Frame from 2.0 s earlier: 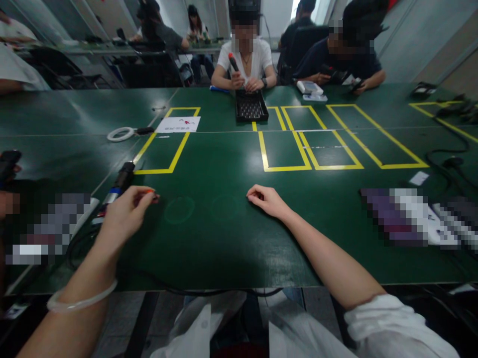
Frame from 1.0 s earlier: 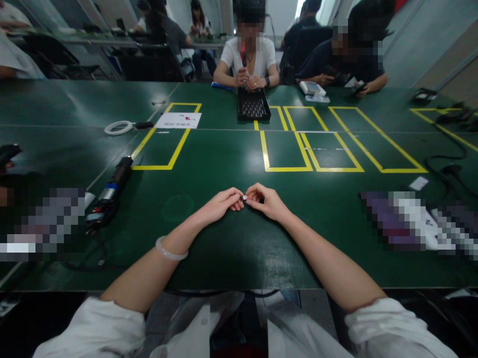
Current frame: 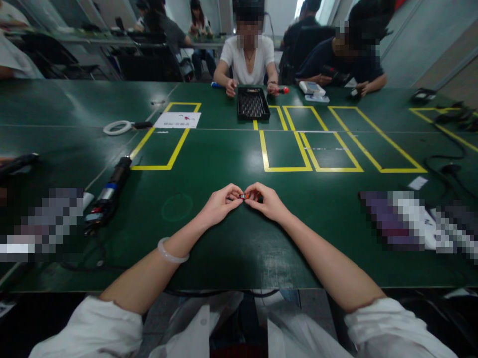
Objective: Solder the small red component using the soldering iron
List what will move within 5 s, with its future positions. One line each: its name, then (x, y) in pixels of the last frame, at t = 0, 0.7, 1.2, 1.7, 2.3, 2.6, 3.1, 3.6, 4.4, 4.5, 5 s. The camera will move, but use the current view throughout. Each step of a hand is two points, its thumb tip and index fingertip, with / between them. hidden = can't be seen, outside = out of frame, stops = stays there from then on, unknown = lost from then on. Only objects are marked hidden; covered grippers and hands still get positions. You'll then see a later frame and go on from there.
black and blue corded tool: (111, 191) (111, 191) (111, 191) (129, 187) (229, 175) (244, 176) (245, 177) (247, 178) (145, 190) (131, 190) (115, 191)
small red component: (243, 197) (245, 196) (245, 198) (243, 197) (244, 196) (245, 196) (243, 197) (243, 197) (142, 211) (130, 211) (113, 214)
left hand: (243, 200)/(243, 197) (231, 193)/(232, 182) (128, 204)/(105, 196) (143, 206)/(128, 200) (228, 199)/(223, 179) (241, 202)/(237, 182) (243, 203)/(240, 182) (243, 198)/(239, 178) (146, 210)/(133, 194) (133, 210)/(120, 196) (115, 214)/(102, 208)

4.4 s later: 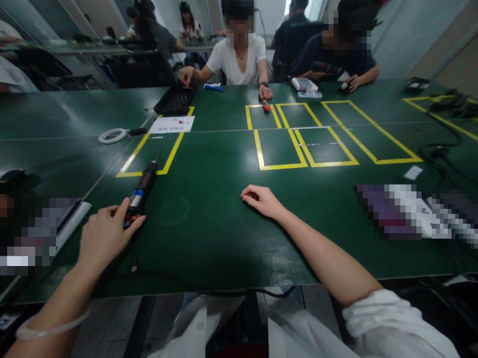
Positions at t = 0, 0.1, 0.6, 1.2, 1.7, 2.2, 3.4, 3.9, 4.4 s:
black and blue corded tool: (138, 196) (125, 197) (109, 199) (106, 200) (106, 200) (106, 200) (106, 200) (108, 200) (134, 192)
small red component: (139, 217) (127, 218) (109, 222) (191, 194) (239, 198) stops
left hand: (142, 215)/(129, 201) (130, 217)/(116, 204) (111, 221)/(99, 217) (191, 196)/(194, 193) (239, 196)/(240, 188) (240, 197)/(239, 198) (216, 195)/(215, 187) (115, 220)/(99, 216) (144, 216)/(136, 204)

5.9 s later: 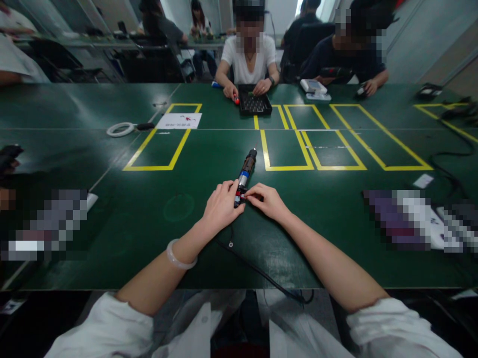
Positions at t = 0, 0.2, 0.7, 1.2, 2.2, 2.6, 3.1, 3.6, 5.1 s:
black and blue corded tool: (244, 177) (245, 177) (244, 177) (236, 176) (128, 189) stops
small red component: (243, 196) (245, 196) (244, 196) (231, 195) (129, 209) (127, 210) (118, 207) (190, 184) (246, 194)
left hand: (242, 203)/(239, 182) (245, 202)/(239, 180) (243, 198)/(239, 179) (232, 198)/(230, 177) (133, 208)/(121, 196) (129, 210)/(120, 207) (125, 208)/(116, 208) (189, 187)/(191, 184) (247, 198)/(245, 192)

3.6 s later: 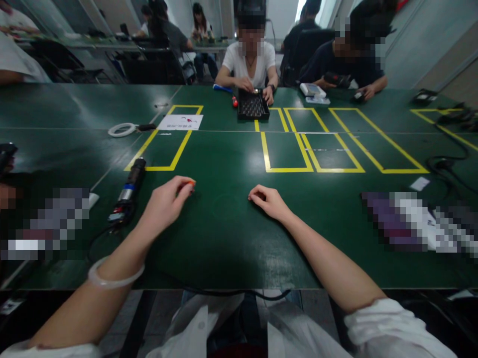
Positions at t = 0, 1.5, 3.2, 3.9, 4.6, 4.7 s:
black and blue corded tool: (128, 190) (128, 190) hidden (248, 179) stops
small red component: (193, 184) (247, 194) (245, 199) stops
left hand: (192, 187)/(193, 184) (248, 198)/(246, 193) unknown

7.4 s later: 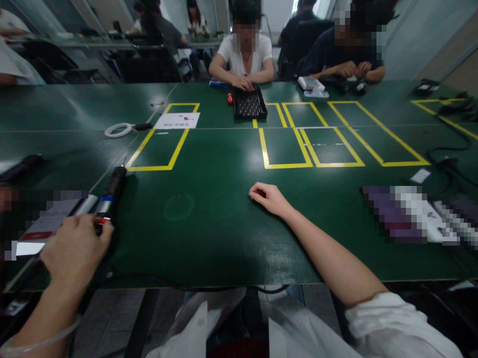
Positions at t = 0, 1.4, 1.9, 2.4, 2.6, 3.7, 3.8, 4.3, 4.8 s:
black and blue corded tool: (107, 201) (109, 201) (109, 201) (109, 201) (109, 201) (136, 192) (154, 187) (238, 177) (245, 176)
small red component: (102, 222) (246, 194) (246, 194) (246, 195) (245, 194) (243, 197) stops
left hand: (112, 221)/(100, 221) (243, 189)/(246, 191) (247, 197)/(245, 192) (246, 198)/(244, 193) (239, 193)/(238, 183) (149, 213)/(135, 206) (165, 210)/(152, 199) (235, 204)/(233, 184) (241, 203)/(239, 183)

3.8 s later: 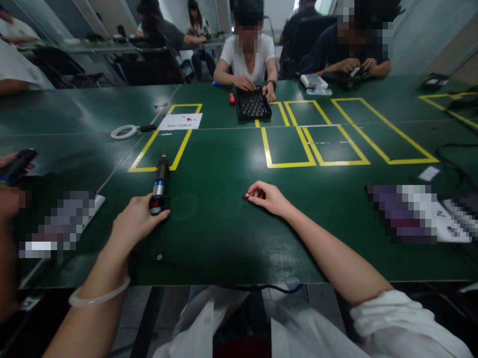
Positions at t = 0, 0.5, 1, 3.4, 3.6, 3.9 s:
black and blue corded tool: (159, 187) (241, 176) (248, 175) hidden (108, 204) (109, 204)
small red component: (246, 196) (248, 195) (245, 196) hidden (102, 214) (202, 193)
left hand: (170, 209)/(157, 199) (238, 203)/(236, 184) (244, 202)/(242, 183) unknown

